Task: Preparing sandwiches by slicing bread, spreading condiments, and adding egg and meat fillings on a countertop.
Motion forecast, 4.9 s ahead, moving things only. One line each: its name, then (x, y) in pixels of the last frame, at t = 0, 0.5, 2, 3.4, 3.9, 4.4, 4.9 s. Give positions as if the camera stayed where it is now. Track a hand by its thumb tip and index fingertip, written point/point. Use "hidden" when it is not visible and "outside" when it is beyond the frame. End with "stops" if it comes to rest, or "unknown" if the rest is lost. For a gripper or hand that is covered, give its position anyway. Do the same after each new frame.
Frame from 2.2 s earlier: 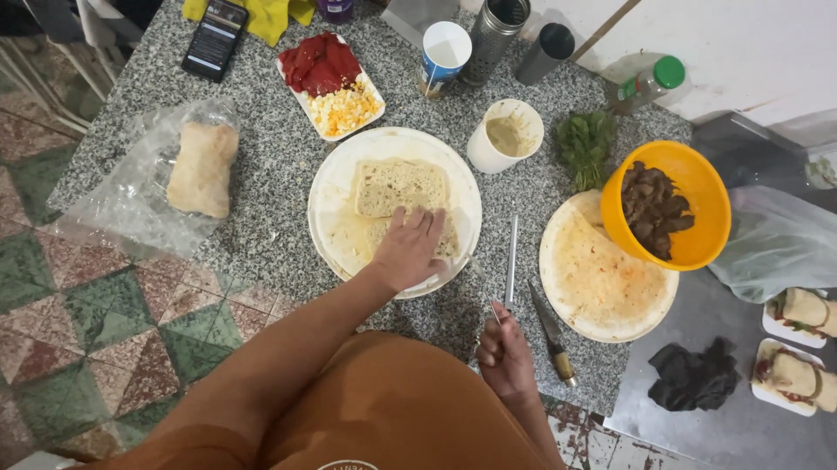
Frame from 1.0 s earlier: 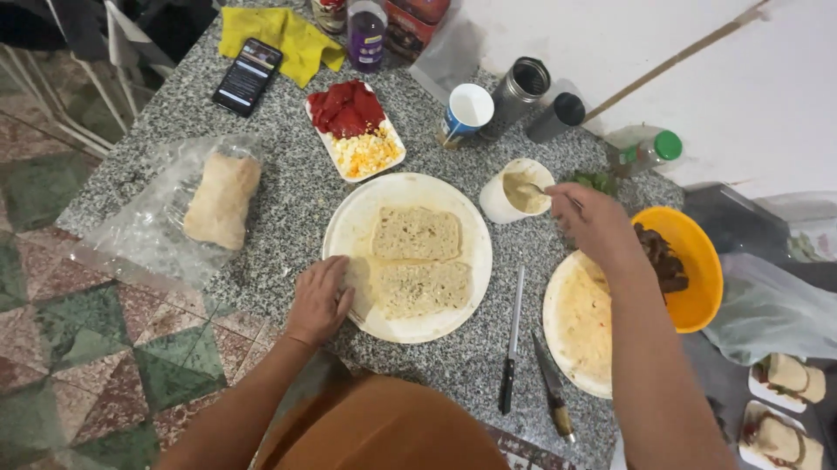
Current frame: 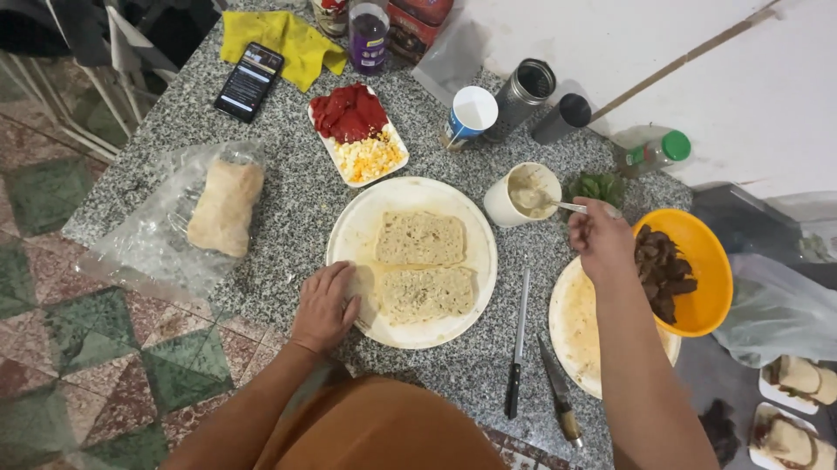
metal spoon: (549, 202) (541, 210) (489, 316) (472, 327) (459, 329) (467, 334) (427, 326)
left hand: (358, 299)/(354, 270) (358, 299)/(353, 270) (372, 318)/(377, 301) (372, 321)/(380, 297) stops
right hand: (587, 205)/(574, 199) (559, 211)/(547, 204) (521, 338)/(510, 326) (498, 357)/(491, 344) (480, 368)/(471, 354) (488, 364)/(481, 352) (457, 350)/(445, 337)

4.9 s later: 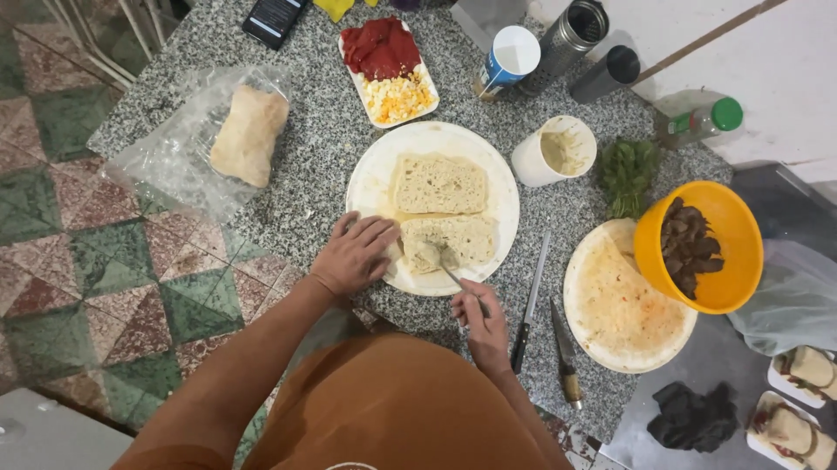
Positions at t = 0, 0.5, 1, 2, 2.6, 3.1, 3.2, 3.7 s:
metal spoon: (446, 269) (430, 256) (514, 251) (478, 289) (454, 277) (505, 262) (539, 236) (569, 157)
right hand: (475, 295)/(463, 283) (450, 285)/(442, 266) (536, 276)/(529, 264) (505, 310)/(499, 300) (483, 305)/(473, 291) (544, 289)/(536, 277) (586, 272)/(576, 258) (601, 172)/(598, 168)

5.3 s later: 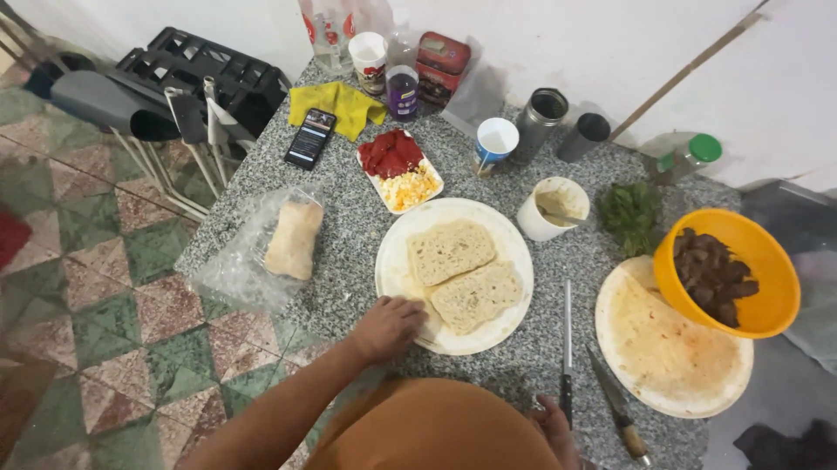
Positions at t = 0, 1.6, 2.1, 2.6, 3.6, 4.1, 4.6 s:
handful of chopped egg: hidden (408, 151) (468, 248) (491, 278) (490, 284) (485, 283) (482, 278)
left hand: (416, 333)/(429, 317) (407, 160)/(415, 153) (467, 251)/(477, 245) (460, 282)/(466, 287) (472, 284)/(506, 282) (485, 269)/(485, 271) (449, 233)/(461, 227)

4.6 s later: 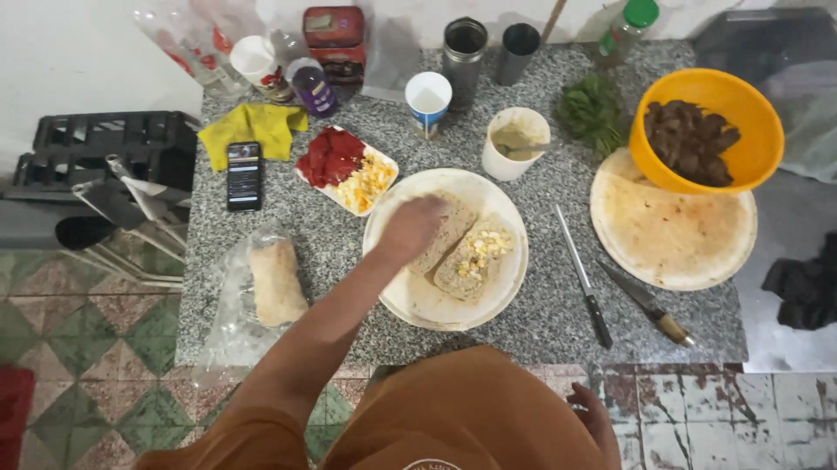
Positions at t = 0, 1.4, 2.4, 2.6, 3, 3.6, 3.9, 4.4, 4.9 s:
left hand: (432, 217)/(441, 206) (368, 196)/(369, 181) (460, 286)/(473, 269) (448, 277)/(464, 264) (453, 283)/(454, 283) (462, 278)/(475, 269) (419, 255)/(430, 239) (346, 215)/(338, 201) (344, 202)/(342, 181)
right hand: (578, 395)/(571, 395) (564, 381)/(556, 379) (494, 329)/(495, 304) (474, 316)/(466, 287) (472, 314)/(459, 291) (480, 321)/(463, 292) (497, 329)/(489, 302) (514, 361)/(512, 327) (515, 370)/(513, 336)

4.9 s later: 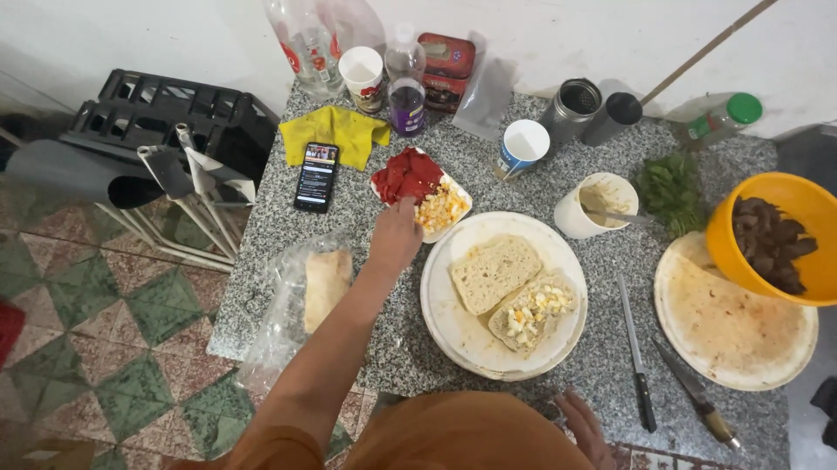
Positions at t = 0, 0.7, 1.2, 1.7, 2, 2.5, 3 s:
left hand: (414, 225)/(415, 204) (414, 216)/(420, 208) (427, 200)/(423, 194) (533, 278)/(534, 270) (543, 284)/(553, 283) (553, 326)/(554, 315) (539, 298)/(556, 288)
right hand: (556, 433)/(556, 397) (555, 430)/(555, 400) (555, 431)/(553, 406) (550, 436)/(551, 408) (560, 440)/(562, 412) (573, 353)/(575, 327) (564, 310)/(564, 290)

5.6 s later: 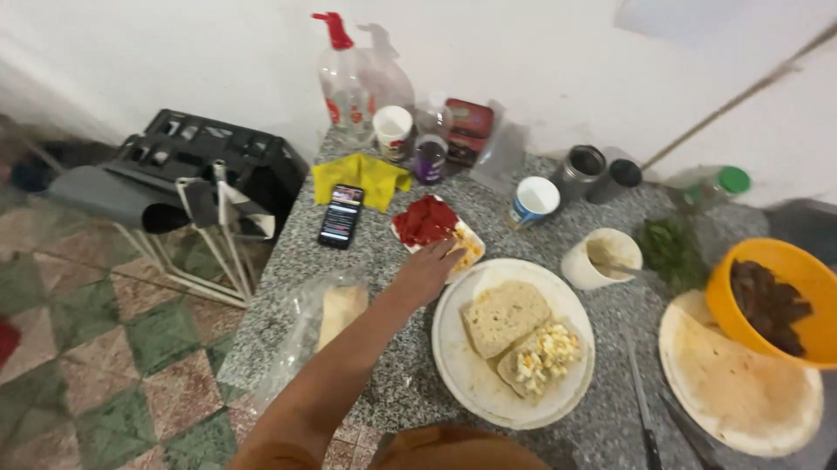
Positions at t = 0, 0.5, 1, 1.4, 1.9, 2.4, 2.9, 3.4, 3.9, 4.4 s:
left hand: (444, 279)/(460, 255) (467, 265)/(476, 258) (514, 279)/(501, 301) (501, 294)/(496, 303) (535, 373)/(549, 374) (514, 349)/(531, 346) (470, 267)/(481, 264) (473, 262)/(483, 261) (479, 245)/(482, 241) (570, 347)/(581, 345)

